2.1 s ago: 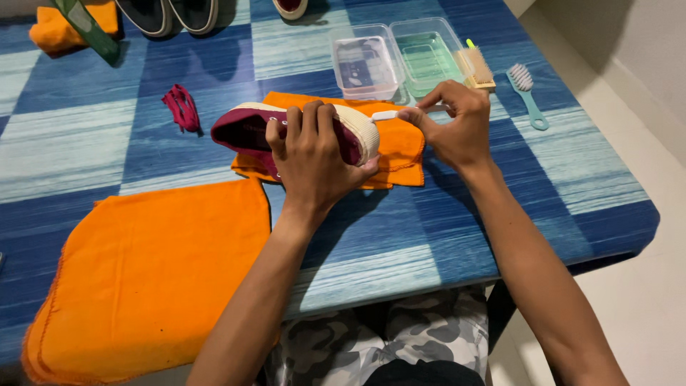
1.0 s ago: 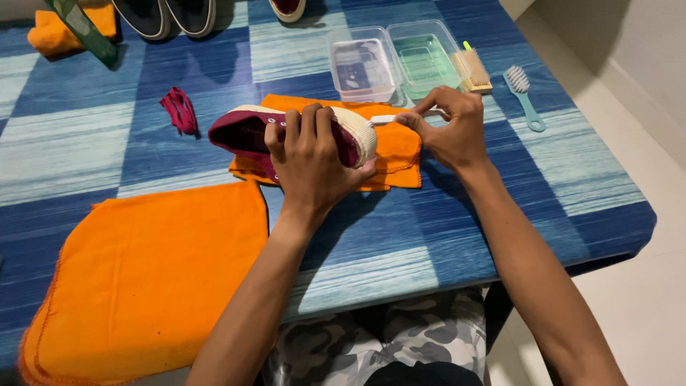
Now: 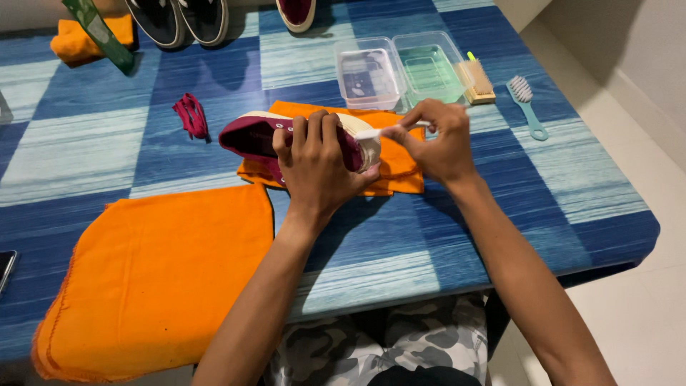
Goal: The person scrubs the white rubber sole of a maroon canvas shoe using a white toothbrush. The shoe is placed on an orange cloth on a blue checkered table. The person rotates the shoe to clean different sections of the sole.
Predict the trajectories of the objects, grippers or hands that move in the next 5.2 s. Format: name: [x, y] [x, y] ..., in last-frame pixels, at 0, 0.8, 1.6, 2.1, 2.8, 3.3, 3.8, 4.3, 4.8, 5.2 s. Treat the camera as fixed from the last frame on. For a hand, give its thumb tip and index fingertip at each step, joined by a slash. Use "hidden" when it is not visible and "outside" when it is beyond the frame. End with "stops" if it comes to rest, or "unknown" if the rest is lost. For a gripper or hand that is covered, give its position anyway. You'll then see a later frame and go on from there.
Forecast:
maroon canvas shoe with white sole: [299, 143] [298, 141] [299, 142] [297, 142] [297, 143] [296, 143] [295, 142] [303, 146] [304, 141] [320, 135]
white toothbrush: [394, 130] [407, 126] [409, 126] [416, 124] [406, 135] [403, 139] [409, 122] [407, 124] [404, 127] [412, 117]
left hand: [381, 165]/[336, 127] [385, 164]/[338, 125] [379, 166]/[337, 125] [374, 167]/[334, 129] [377, 160]/[330, 133] [376, 162]/[330, 137] [369, 148]/[326, 135] [303, 116]/[241, 131] [315, 126]/[280, 136] [315, 120]/[314, 127]
right hand: [382, 130]/[400, 127] [391, 129]/[410, 125] [394, 125]/[413, 122] [397, 126]/[417, 123] [393, 138]/[407, 136] [387, 141]/[403, 140] [393, 120]/[409, 120] [391, 120]/[407, 120] [388, 121]/[403, 123] [397, 109]/[414, 113]

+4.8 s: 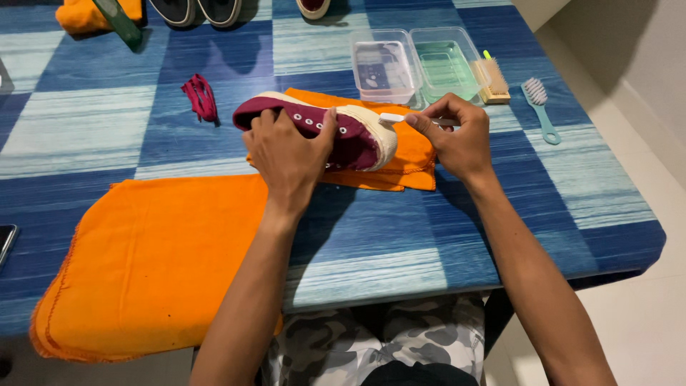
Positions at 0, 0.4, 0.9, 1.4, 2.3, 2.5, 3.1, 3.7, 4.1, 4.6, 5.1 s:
maroon canvas shoe with white sole: [317, 130] [336, 123] [349, 132] [350, 131] [356, 130] stops
white toothbrush: [420, 121] [429, 111] [427, 98] [419, 82] [422, 91] [423, 91] [411, 109] [416, 132] [418, 124] [422, 136] [423, 129]
left hand: [331, 114]/[293, 123] [332, 108]/[330, 115] [332, 107]/[338, 126] [339, 110]/[344, 120] [356, 120]/[324, 92] [366, 131]/[321, 90] [363, 132]/[328, 88] [365, 135]/[327, 93] [365, 133]/[327, 93] [374, 136]/[330, 94] [372, 136]/[325, 86]
right hand: [404, 114]/[419, 117] [415, 103]/[431, 107] [433, 105]/[432, 95] [429, 87]/[417, 79] [424, 92]/[426, 88] [421, 93]/[427, 89] [395, 108]/[414, 103] [399, 138]/[421, 126] [398, 124]/[424, 119] [395, 151]/[423, 140] [401, 141]/[430, 133]

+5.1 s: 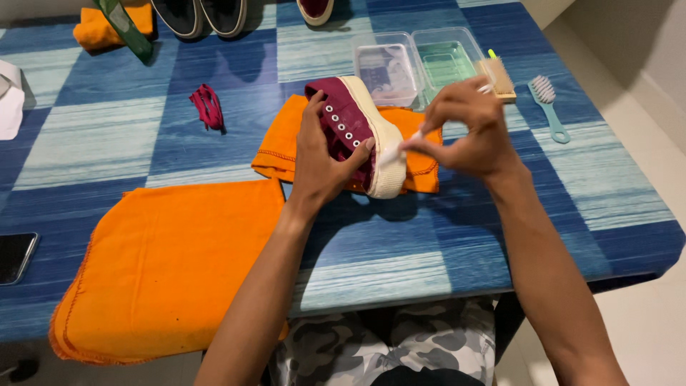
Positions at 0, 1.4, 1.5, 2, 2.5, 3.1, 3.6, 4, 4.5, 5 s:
left hand: [372, 142]/[325, 94] [374, 142]/[328, 95] [374, 142]/[328, 95] [373, 142]/[326, 95] [374, 142]/[327, 94] [371, 140]/[327, 93] [370, 142]/[326, 94] [371, 141]/[326, 98] [366, 136]/[321, 111] [364, 138]/[319, 113]

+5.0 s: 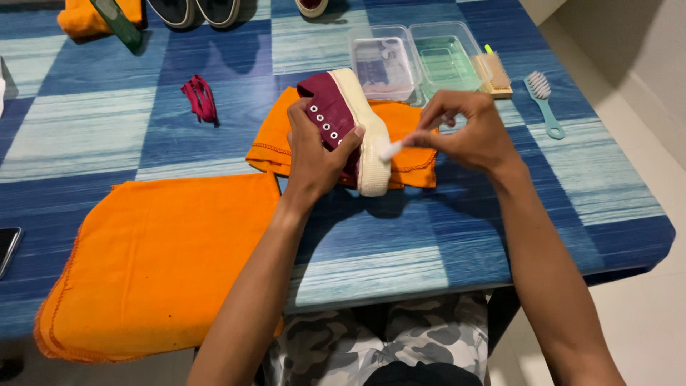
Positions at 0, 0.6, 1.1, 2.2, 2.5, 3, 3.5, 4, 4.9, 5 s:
white toothbrush: [421, 134] [418, 134] [422, 132] [412, 152] [417, 146] [426, 121] [416, 151] [418, 136] [426, 120] [428, 117]
left hand: [362, 131]/[315, 105] [361, 132]/[314, 105] [364, 133]/[314, 104] [361, 135]/[313, 106] [365, 131]/[318, 102] [372, 130]/[326, 104] [372, 132]/[324, 102] [371, 132]/[329, 98] stops
right hand: [402, 140]/[421, 132] [398, 141]/[418, 131] [401, 137]/[422, 129] [395, 164]/[413, 151] [400, 159]/[420, 144] [403, 130]/[429, 116] [401, 172]/[417, 152] [394, 148]/[423, 137] [398, 131]/[429, 122] [399, 126]/[432, 119]

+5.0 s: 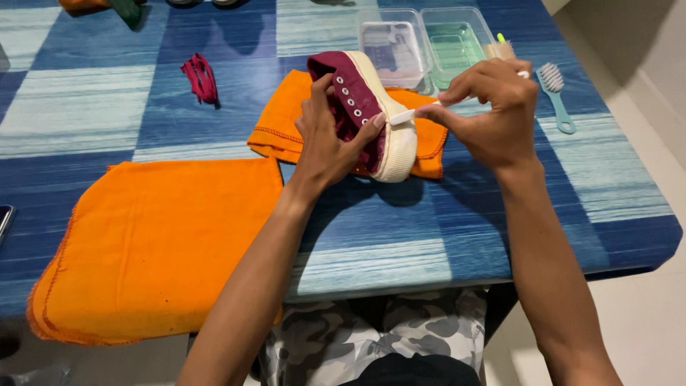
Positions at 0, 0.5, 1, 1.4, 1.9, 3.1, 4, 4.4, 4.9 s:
maroon canvas shoe with white sole: [364, 115] [366, 113] [360, 114] [351, 115] [349, 116] [344, 117] [362, 125] stops
white toothbrush: [442, 104] [441, 102] [434, 111] [418, 137] [419, 128] [401, 137] [404, 130] [399, 139] [399, 136]
left hand: [382, 121]/[341, 78] [384, 122]/[343, 77] [372, 116]/[337, 77] [363, 106]/[320, 89] [357, 100]/[331, 95] [343, 99]/[337, 104] [378, 122]/[363, 95] [367, 119]/[374, 106] [363, 117]/[372, 104]
right hand: [411, 113]/[446, 106] [411, 108]/[444, 100] [410, 118]/[435, 108] [399, 144]/[418, 133] [399, 134]/[417, 127] [376, 147]/[393, 135] [381, 138]/[400, 126] [374, 148]/[392, 136] [376, 140]/[393, 130]

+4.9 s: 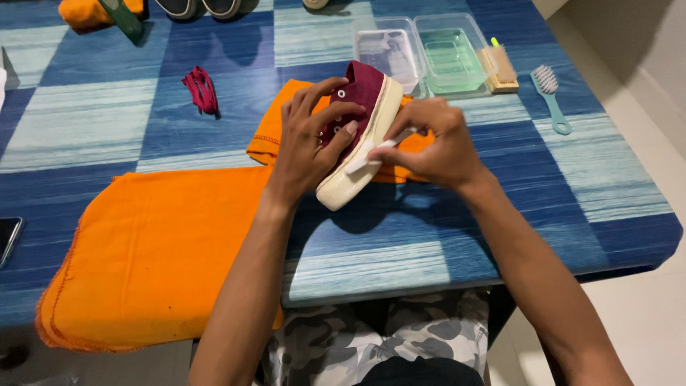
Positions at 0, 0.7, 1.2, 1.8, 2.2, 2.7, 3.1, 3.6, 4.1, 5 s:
white toothbrush: [390, 144] [397, 138] [389, 148] [391, 144] [382, 157] [390, 149] [406, 136] [410, 131] [413, 128] [394, 143]
right hand: [367, 148]/[384, 138] [374, 147]/[392, 138] [366, 161]/[384, 148] [370, 159]/[390, 143] [358, 172]/[379, 159] [366, 163]/[386, 148] [382, 147]/[400, 135] [386, 140]/[407, 131] [390, 137]/[410, 127] [371, 157]/[390, 141]

